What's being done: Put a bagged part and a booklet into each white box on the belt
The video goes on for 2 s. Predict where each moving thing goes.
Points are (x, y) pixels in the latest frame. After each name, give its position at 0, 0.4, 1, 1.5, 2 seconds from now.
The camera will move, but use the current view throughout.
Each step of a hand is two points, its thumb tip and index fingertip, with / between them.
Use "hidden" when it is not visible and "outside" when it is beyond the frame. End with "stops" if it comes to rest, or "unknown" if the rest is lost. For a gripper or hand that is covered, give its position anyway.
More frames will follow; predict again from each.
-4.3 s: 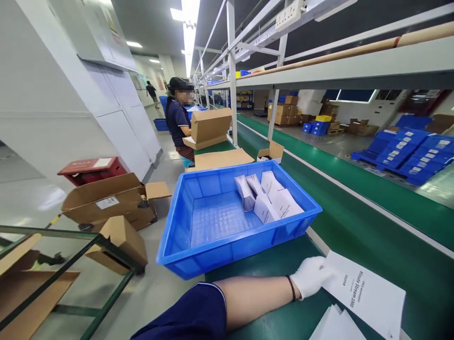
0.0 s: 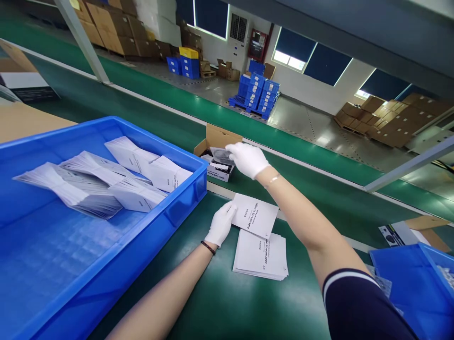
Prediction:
white booklet: (254, 215) (245, 215) (240, 199) (250, 174) (263, 180)
part in bubble bag: (223, 155) (220, 163) (238, 171) hidden hidden
left hand: (235, 206)/(237, 203) (236, 206)/(239, 202) (229, 201)/(227, 191) (227, 200)/(231, 195) (238, 207)/(240, 199)
right hand: (233, 155)/(227, 152) (224, 161)/(225, 159) (235, 214)/(228, 199) (239, 186)/(243, 171) (283, 254)/(296, 234)

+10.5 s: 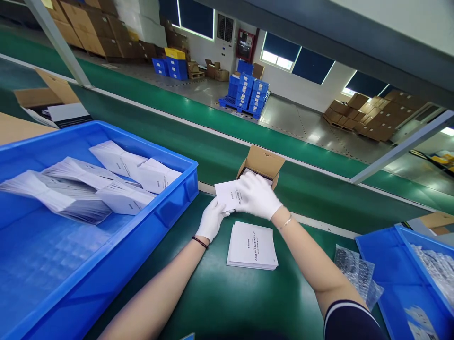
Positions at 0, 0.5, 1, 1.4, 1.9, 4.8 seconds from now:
white booklet: (234, 195) (269, 180) (284, 189) (284, 189) (284, 189) hidden
white booklet: (252, 245) (252, 245) (259, 242) (255, 230) hidden (247, 205)
left hand: (229, 202)/(228, 193) (232, 206)/(235, 199) (233, 207)/(236, 200) (249, 230)/(248, 220) unknown
right hand: (239, 195)/(237, 186) (253, 190)/(256, 180) (273, 242)/(284, 226) (277, 229)/(275, 232) (344, 259)/(358, 264) unknown

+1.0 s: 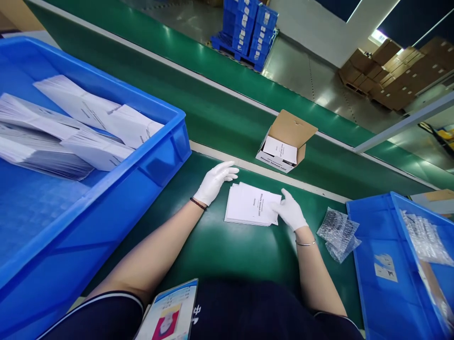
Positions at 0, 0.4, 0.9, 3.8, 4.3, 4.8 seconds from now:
white booklet: (255, 204) (253, 193) hidden (245, 167) (245, 168) (239, 168)
part in bubble bag: (338, 229) (338, 229) (335, 228) hidden (303, 195) (259, 157)
left hand: (230, 169)/(233, 162) (247, 193)/(245, 183) unknown
right hand: (269, 204)/(281, 191) (275, 193)/(273, 196) (332, 221)/(343, 225) unknown

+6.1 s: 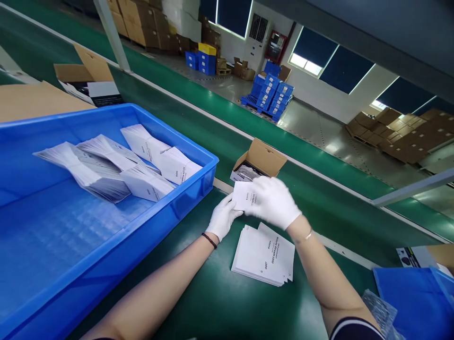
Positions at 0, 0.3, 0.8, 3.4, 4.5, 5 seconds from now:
white booklet: (248, 196) (266, 178) (415, 258) stops
white booklet: (277, 251) (277, 251) (277, 251) (258, 200) (261, 205) (263, 208)
part in bubble bag: (378, 310) (378, 310) (378, 310) (329, 257) stops
left hand: (239, 201)/(239, 192) (235, 200)/(239, 195) (244, 207)/(246, 201) (242, 206)/(244, 200) (245, 213)/(246, 205) (246, 215)/(247, 206)
right hand: (252, 196)/(251, 185) (260, 188)/(255, 178) (279, 223)/(291, 213) (315, 258)/(312, 249) stops

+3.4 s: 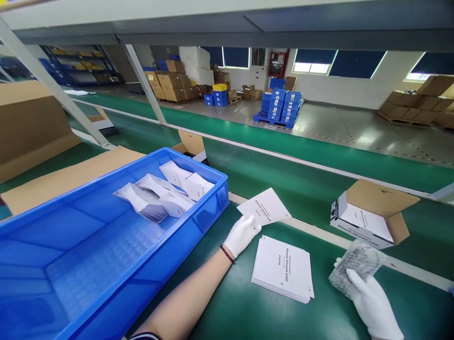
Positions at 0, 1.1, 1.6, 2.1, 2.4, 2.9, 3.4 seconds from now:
white booklet: (264, 208) (267, 213) (269, 215) (259, 217) (259, 222) (257, 227) (258, 206)
part in bubble bag: (357, 265) (356, 264) (354, 264) (338, 247) (329, 237) (235, 163) (242, 179)
left hand: (254, 216)/(256, 210) (258, 223)/(258, 215) (260, 225)/(260, 216) (257, 221)/(259, 213) (257, 220)/(261, 215) (252, 217)/(256, 214) (247, 210)/(250, 205)

